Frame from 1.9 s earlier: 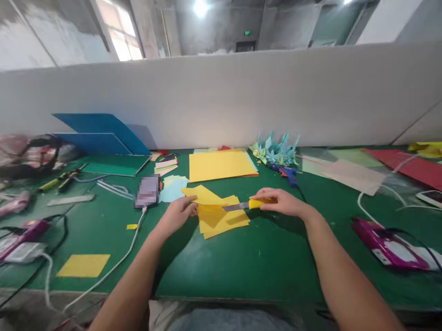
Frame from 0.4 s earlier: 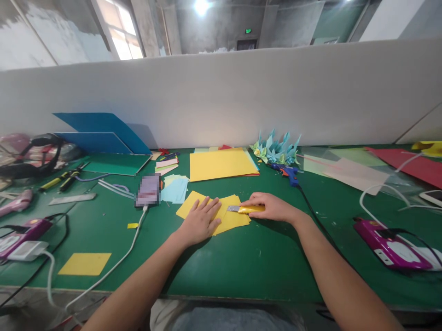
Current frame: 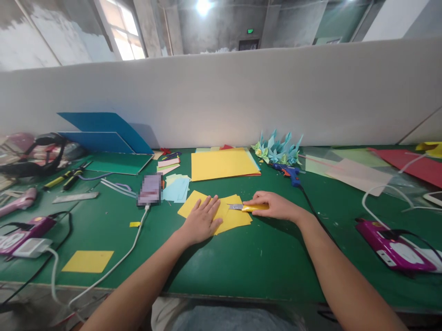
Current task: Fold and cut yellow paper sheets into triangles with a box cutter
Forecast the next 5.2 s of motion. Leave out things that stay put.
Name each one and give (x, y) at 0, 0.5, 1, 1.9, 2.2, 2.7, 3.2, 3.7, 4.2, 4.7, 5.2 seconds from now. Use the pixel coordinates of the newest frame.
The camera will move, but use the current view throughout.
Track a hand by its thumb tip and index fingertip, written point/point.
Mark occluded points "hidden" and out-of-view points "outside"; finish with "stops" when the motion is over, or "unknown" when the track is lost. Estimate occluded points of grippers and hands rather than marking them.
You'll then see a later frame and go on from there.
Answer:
yellow box cutter: (251, 207) (248, 206) (243, 203) (223, 197) (216, 194) (216, 190) (257, 184) (259, 185) (262, 183) stops
left hand: (222, 218)/(220, 202) (223, 219)/(217, 201) (223, 219)/(213, 199) (223, 220)/(213, 199) (223, 219)/(213, 199) (223, 219)/(212, 200) (219, 213)/(209, 192) (214, 212)/(204, 196) (215, 212)/(208, 199) (214, 211)/(210, 201) (205, 200)/(207, 200)
right hand: (251, 212)/(241, 204) (248, 210)/(238, 203) (243, 207)/(234, 201) (226, 199)/(217, 193) (220, 196)/(211, 191) (221, 193)/(213, 187) (260, 186)/(254, 181) (264, 187)/(256, 181) (235, 210)/(226, 193) (235, 204)/(223, 185) (227, 194)/(220, 189)

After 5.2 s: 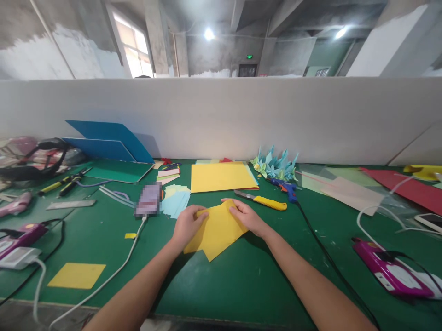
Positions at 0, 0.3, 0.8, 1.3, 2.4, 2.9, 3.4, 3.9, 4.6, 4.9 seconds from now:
stack of small yellow paper pieces: (218, 229) (216, 230) (222, 205) (222, 211) (262, 180) (261, 163) (243, 172) hidden hidden hidden
large yellow paper sheet: (222, 177) (222, 177) (222, 177) (222, 177) (220, 175) (217, 169) (207, 153) (223, 174) (224, 179) (221, 186)
left hand: (204, 213)/(207, 213) (206, 211)/(206, 214) (206, 207)/(202, 196) (203, 214)/(206, 206) (209, 191)/(209, 185) (203, 183)/(201, 178) (192, 175)/(192, 173) unknown
right hand: (227, 207)/(220, 201) (225, 219)/(222, 199) (240, 197)/(235, 189) (228, 211)/(226, 203) (263, 183)/(266, 181) (266, 171)/(268, 167) (251, 168)/(250, 168) (253, 181)/(249, 163) (246, 191)/(246, 197) (234, 195)/(241, 203)

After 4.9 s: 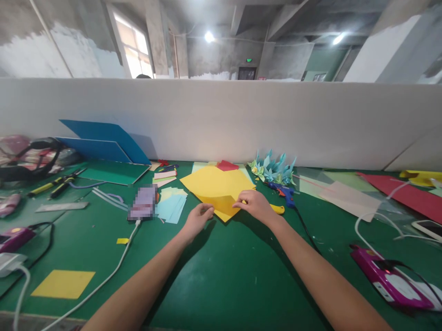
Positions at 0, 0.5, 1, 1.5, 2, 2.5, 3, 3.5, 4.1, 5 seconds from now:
large yellow paper sheet: (218, 190) (218, 188) (209, 204) (212, 207) (214, 202) (217, 203) (229, 204) (225, 214) stops
left hand: (214, 208)/(213, 208) (198, 188)/(214, 195) (195, 200)/(192, 192) (199, 202)/(196, 188) (199, 198)/(196, 197) (211, 206)/(200, 194) (213, 210)/(207, 203) (216, 211)/(214, 210) (218, 213)/(215, 211) (215, 214)/(210, 205)
right hand: (231, 199)/(238, 208) (235, 206)/(231, 209) (225, 226)/(216, 230) (217, 197)/(209, 196) (216, 206)/(216, 209) (227, 212)/(222, 206) (231, 213)/(232, 202) (227, 222)/(231, 207) stops

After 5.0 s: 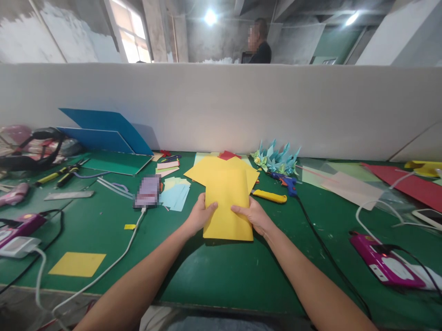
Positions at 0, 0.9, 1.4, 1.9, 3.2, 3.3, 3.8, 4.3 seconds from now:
yellow box cutter: (263, 195) (263, 195) (263, 195) (263, 195) (263, 195) (263, 195) (263, 195) (272, 196)
large yellow paper sheet: (228, 203) (218, 211) stops
left hand: (218, 202)/(212, 194) (209, 208)/(213, 207) (207, 210)/(212, 209) (206, 211)/(210, 208) (205, 211)/(208, 209) (205, 211)/(208, 209) (205, 211)/(207, 208) (206, 209)/(208, 203)
right hand: (230, 206)/(234, 195) (222, 216)/(216, 210) (222, 217)/(216, 210) (229, 209)/(226, 207) (238, 231)/(232, 210) (236, 223)/(232, 204) (242, 188)/(238, 183) (273, 198)/(265, 192)

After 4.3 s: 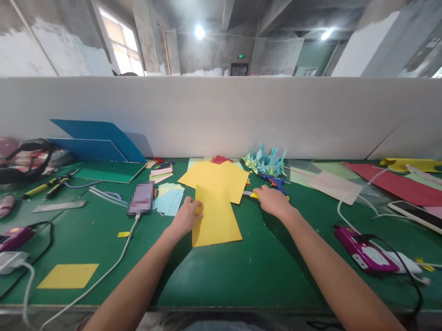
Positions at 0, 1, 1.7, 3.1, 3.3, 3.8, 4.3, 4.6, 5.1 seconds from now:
yellow box cutter: (257, 195) (242, 233) (244, 234) (239, 233) (240, 233) (244, 231) (240, 229) (234, 223) (240, 228)
large yellow paper sheet: (214, 216) (199, 212) (194, 213) (191, 228) (190, 228) (190, 229) (190, 229) (190, 229) (197, 238)
left hand: (200, 213)/(202, 207) (180, 207)/(191, 198) (179, 207)/(184, 201) (211, 220)/(212, 212) (211, 221)/(212, 212) (213, 223)/(209, 210) (213, 224)/(209, 210) (212, 224)/(208, 209) (214, 221)/(213, 213)
right hand: (264, 199)/(256, 194) (245, 237)/(233, 230) (248, 237)/(233, 230) (241, 236)/(235, 232) (243, 235)/(236, 231) (246, 233)/(240, 232) (243, 233)/(237, 229) (237, 226)/(231, 222) (242, 229)/(235, 228)

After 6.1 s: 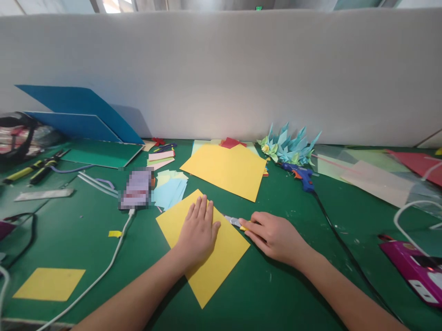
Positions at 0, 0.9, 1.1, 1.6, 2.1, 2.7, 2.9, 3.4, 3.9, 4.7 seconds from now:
yellow box cutter: (243, 226) (214, 205) (214, 206) (248, 204) (270, 186) (294, 224) stops
large yellow paper sheet: (228, 169) (228, 169) (228, 169) (228, 169) (228, 169) (222, 170) (220, 170) (216, 177) (228, 187) (223, 187)
left hand: (219, 221)/(212, 202) (219, 220)/(210, 201) (218, 220)/(210, 201) (219, 220)/(218, 205) (221, 218)/(217, 205) (215, 199)/(217, 193) (211, 194)/(213, 190) (192, 181)/(201, 179) (205, 197)/(196, 179) (212, 201)/(197, 183)
right hand: (248, 230)/(240, 224) (217, 206)/(215, 201) (216, 204)/(214, 199) (250, 202)/(245, 192) (259, 198)/(262, 187) (247, 195)/(249, 201) (243, 195)/(250, 201) (262, 197)/(253, 201) (270, 194)/(264, 190) (254, 190)/(263, 174)

